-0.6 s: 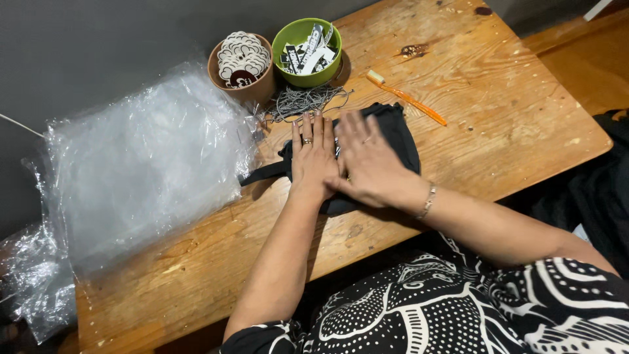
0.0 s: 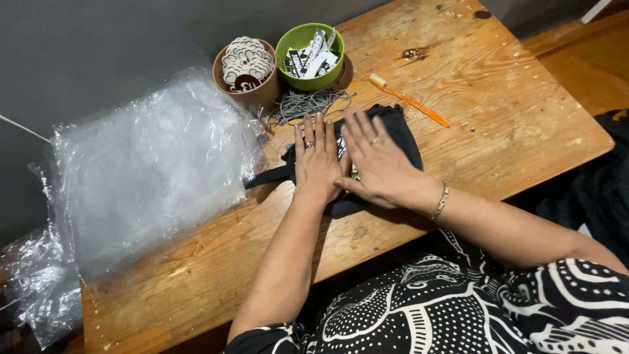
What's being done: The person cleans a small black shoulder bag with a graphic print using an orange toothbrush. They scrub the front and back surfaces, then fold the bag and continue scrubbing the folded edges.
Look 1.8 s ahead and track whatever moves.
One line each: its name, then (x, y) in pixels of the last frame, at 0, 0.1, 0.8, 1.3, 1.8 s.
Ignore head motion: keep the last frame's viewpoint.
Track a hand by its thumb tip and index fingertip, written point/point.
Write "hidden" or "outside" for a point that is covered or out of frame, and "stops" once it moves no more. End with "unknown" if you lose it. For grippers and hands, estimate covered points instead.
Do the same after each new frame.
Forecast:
right hand: (330, 183)/(343, 130) (335, 182)/(349, 130) (333, 170)/(345, 120) (333, 172)/(348, 124) (340, 156)/(363, 115)

